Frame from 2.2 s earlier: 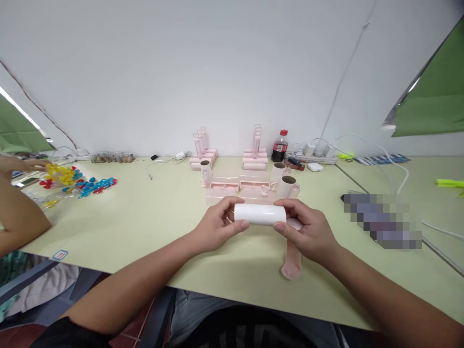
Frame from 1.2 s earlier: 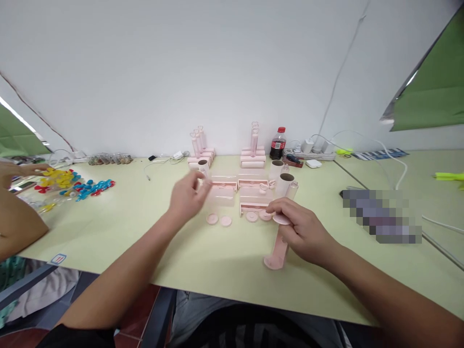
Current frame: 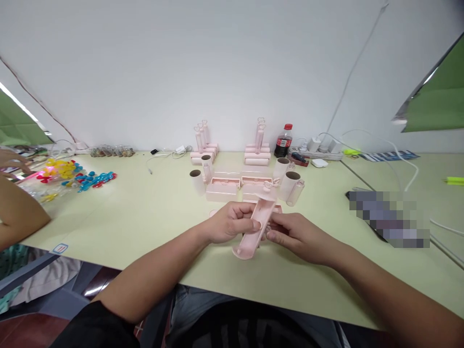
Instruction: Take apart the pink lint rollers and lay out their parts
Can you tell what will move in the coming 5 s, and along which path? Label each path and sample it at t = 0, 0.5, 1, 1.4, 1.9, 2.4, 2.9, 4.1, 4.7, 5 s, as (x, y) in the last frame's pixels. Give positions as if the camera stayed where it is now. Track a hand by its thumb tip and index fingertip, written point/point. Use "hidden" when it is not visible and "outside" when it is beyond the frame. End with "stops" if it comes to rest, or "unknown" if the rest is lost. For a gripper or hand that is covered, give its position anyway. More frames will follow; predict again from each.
pink roller frame: (255, 230) (221, 202) (225, 211) (225, 212) (229, 197) stops
clear roller handle: hidden (201, 243) (201, 243) (201, 243) (201, 243) (262, 213) (247, 219) (190, 198) (193, 186) (193, 186)
pink handle cap with loop: hidden (196, 243) (196, 243) (196, 243) (196, 243) (234, 222) (223, 219) (173, 205) (187, 195) (187, 195)
left hand: (346, 225)/(346, 223) (300, 197)/(298, 203) (301, 203)/(301, 207) (303, 205)/(301, 209) (297, 190)/(295, 197) (338, 228)/(332, 221) (324, 228)/(311, 228) (278, 205)/(274, 201) (272, 196)/(266, 192) (277, 175)/(271, 182)
right hand: (346, 237)/(343, 231) (303, 261)/(294, 240) (291, 251)/(284, 222) (289, 247)/(284, 221) (288, 240)/(286, 219) (341, 206)/(339, 208) (346, 209)/(334, 212) (282, 189)/(287, 191) (326, 242)/(323, 243) (338, 236)/(337, 242)

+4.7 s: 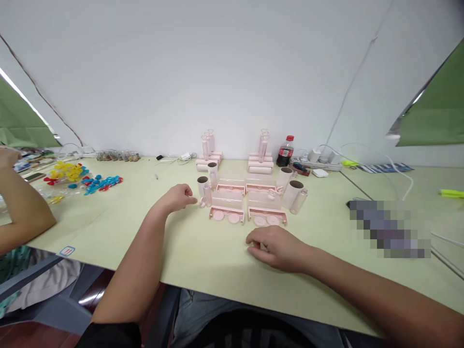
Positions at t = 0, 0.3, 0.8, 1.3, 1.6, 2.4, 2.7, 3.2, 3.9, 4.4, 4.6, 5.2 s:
translucent roller cover: hidden hidden hidden hidden hidden (266, 153) (266, 153) (268, 145) (280, 193) (284, 224) (271, 224) (314, 219)
white lint paper roll: hidden hidden hidden hidden hidden hidden hidden (269, 144) (278, 192) (248, 162) stops
pink roller frame: hidden hidden hidden hidden hidden (267, 149) (267, 149) (267, 138) (263, 191) (235, 172) stops
clear roller handle: hidden hidden hidden hidden hidden (266, 140) (266, 140) (262, 124) (254, 190) (229, 183) stops
left hand: (279, 202)/(272, 197) (286, 181)/(279, 187) (334, 223)/(329, 195) (331, 219)/(328, 194) (331, 220)/(328, 194) (337, 156)/(342, 144) (342, 144)/(347, 135) (340, 110)/(339, 114) (335, 201)/(338, 192) (317, 187)/(312, 187) stops
right hand: (332, 248)/(329, 249) (343, 243)/(342, 249) (351, 215)/(349, 217) (351, 216)/(359, 226) (352, 216)/(359, 225) (344, 229)/(351, 239) (344, 229)/(347, 237) (363, 203)/(362, 210) (368, 211)/(364, 191) (377, 243)/(369, 220) (363, 242)/(353, 225) (412, 231)/(402, 216)

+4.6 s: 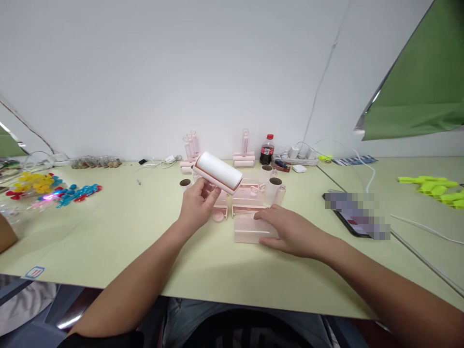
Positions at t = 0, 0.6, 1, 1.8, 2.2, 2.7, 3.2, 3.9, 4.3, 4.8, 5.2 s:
translucent roller cover: (255, 229) (298, 220) (230, 181) hidden hidden (227, 186) stops
white lint paper roll: (220, 170) (221, 170) (185, 156) (195, 162) (217, 171) (266, 215) (279, 228) (310, 211) (300, 205) (284, 218) (270, 226)
pink roller frame: (213, 180) (215, 181) (183, 170) (193, 177) (211, 184) (247, 211) (262, 224) (277, 236) (257, 244) (247, 258) (247, 258)
clear roller handle: (207, 191) (208, 192) (182, 182) (190, 189) (205, 194) (214, 215) (226, 240) (238, 249) (233, 251) (225, 254) (225, 254)
pink handle cap with loop: hidden hidden hidden hidden hidden hidden (220, 244) (226, 257) (214, 255) (199, 252) (199, 252)
pink round end cap: hidden hidden hidden hidden hidden hidden hidden (322, 195) (301, 191) (279, 208) (257, 220)
left hand: (299, 188)/(294, 190) (300, 187)/(296, 190) (281, 172)/(276, 176) (286, 175)/(280, 180) (300, 187)/(296, 187) (337, 221)/(338, 199) (353, 239)/(348, 223) (345, 223)/(353, 223) (339, 233)/(346, 234) (350, 280)/(344, 273) (340, 234)/(336, 215)
right hand: (345, 238)/(336, 222) (388, 223)/(380, 210) (324, 182)/(316, 167) (298, 188)/(306, 180) (306, 152)/(309, 161) (336, 223)/(332, 201) (347, 232)/(345, 218) (380, 211)/(377, 205) (369, 205)/(370, 201) (356, 222)/(356, 215) (344, 231)/(339, 214)

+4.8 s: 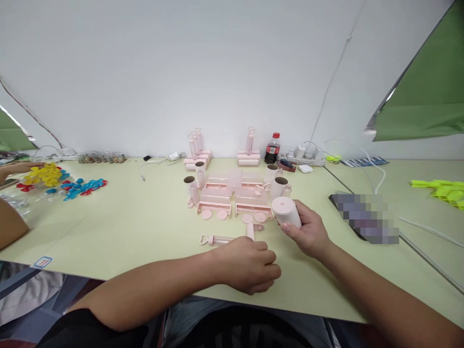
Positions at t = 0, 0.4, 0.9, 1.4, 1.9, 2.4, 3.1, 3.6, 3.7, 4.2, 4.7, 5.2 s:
white lint paper roll: (288, 215) (273, 222) (267, 227) (264, 228) (270, 194) (259, 195) (237, 173) (271, 157) (272, 159) (287, 164) (276, 167) (266, 173)
pink round end cap: (283, 205) (261, 216) (255, 222) (243, 219) (243, 212) hidden hidden hidden hidden hidden (215, 211) (206, 237)
pink round end cap: hidden hidden hidden hidden hidden (241, 210) (178, 225) hidden hidden hidden hidden hidden
left hand: (353, 280)/(347, 272) (344, 233)/(341, 214) (341, 236)/(339, 216) (339, 234)/(330, 216) (343, 216)/(335, 202) (336, 207)/(333, 193) (269, 218)/(268, 223) (310, 176)/(312, 179) (311, 170)/(314, 173) (289, 195)/(293, 194) (293, 192)/(297, 184) (292, 190)/(297, 186)
right hand: (361, 222)/(361, 214) (349, 230)/(344, 213) (344, 235)/(336, 217) (341, 236)/(334, 222) (353, 184)/(351, 186) (345, 179)/(341, 181) (320, 166)/(328, 144) (349, 154)/(364, 130) (354, 157)/(368, 134) (359, 168)/(373, 143) (349, 171)/(359, 145) (342, 176)/(348, 151)

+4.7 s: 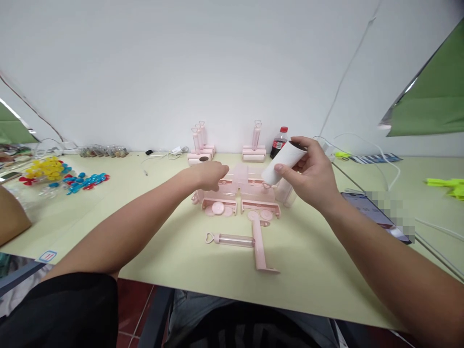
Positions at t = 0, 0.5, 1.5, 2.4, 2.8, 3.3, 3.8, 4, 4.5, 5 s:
white lint paper roll: (283, 163) (274, 169) (278, 175) (277, 171) (249, 152) (244, 156) stops
pink roller frame: (259, 245) (259, 245) (259, 245) (259, 245) (259, 245) (259, 245) (259, 245) (266, 242) (279, 242) (253, 233)
clear roller handle: (236, 240) (236, 240) (236, 240) (236, 240) (236, 240) (236, 240) (250, 240) (249, 238) (254, 232) (226, 187)
pink handle cap with loop: (212, 238) (212, 238) (212, 238) (212, 238) (212, 238) (212, 238) hidden hidden hidden (230, 184)
pink round end cap: (218, 207) (209, 233) (209, 227) (223, 163) (221, 166) (220, 167) stops
left hand: (297, 189)/(301, 181) (296, 186)/(301, 182) (289, 225)/(288, 235) (303, 164)/(299, 161) (300, 169)/(300, 163) (300, 165)/(300, 160) (335, 249)/(321, 237) (330, 246)/(326, 241) (341, 246)/(338, 234) (309, 198)/(307, 192)
right hand: (358, 167)/(369, 140) (350, 173)/(358, 146) (353, 181)/(362, 152) (351, 179)/(360, 151) (325, 158)/(326, 136) (320, 160)/(322, 140) (352, 179)/(353, 173) (373, 208)/(377, 218) (361, 237)/(349, 238) (346, 228)/(344, 232)

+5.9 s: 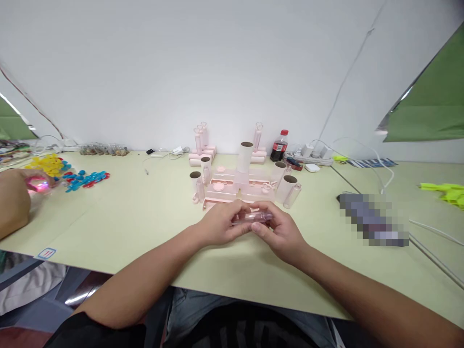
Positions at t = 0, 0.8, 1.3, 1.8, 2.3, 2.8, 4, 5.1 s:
white lint paper roll: (244, 158) (244, 158) (244, 158) (244, 158) (244, 158) (244, 158) (316, 179) (292, 207)
clear roller handle: (253, 217) (317, 194) (298, 197) (291, 204) (288, 209) (288, 209) (288, 209) hidden
pink handle cap with loop: (235, 220) (221, 202) (229, 194) (216, 205) (208, 214) (205, 222) stops
left hand: (334, 225)/(328, 215) (319, 206)/(307, 210) (316, 204)/(316, 194) (299, 212)/(303, 210) (293, 222)/(290, 214) (241, 157)/(242, 166) (381, 198)/(360, 184) (310, 182)/(309, 179)
right hand: (334, 224)/(331, 208) (397, 197)/(383, 188) (369, 205)/(381, 212) (365, 211)/(371, 212) (381, 225)/(389, 232) (378, 210)/(384, 214) (393, 193)/(377, 173) (358, 215)/(359, 208)

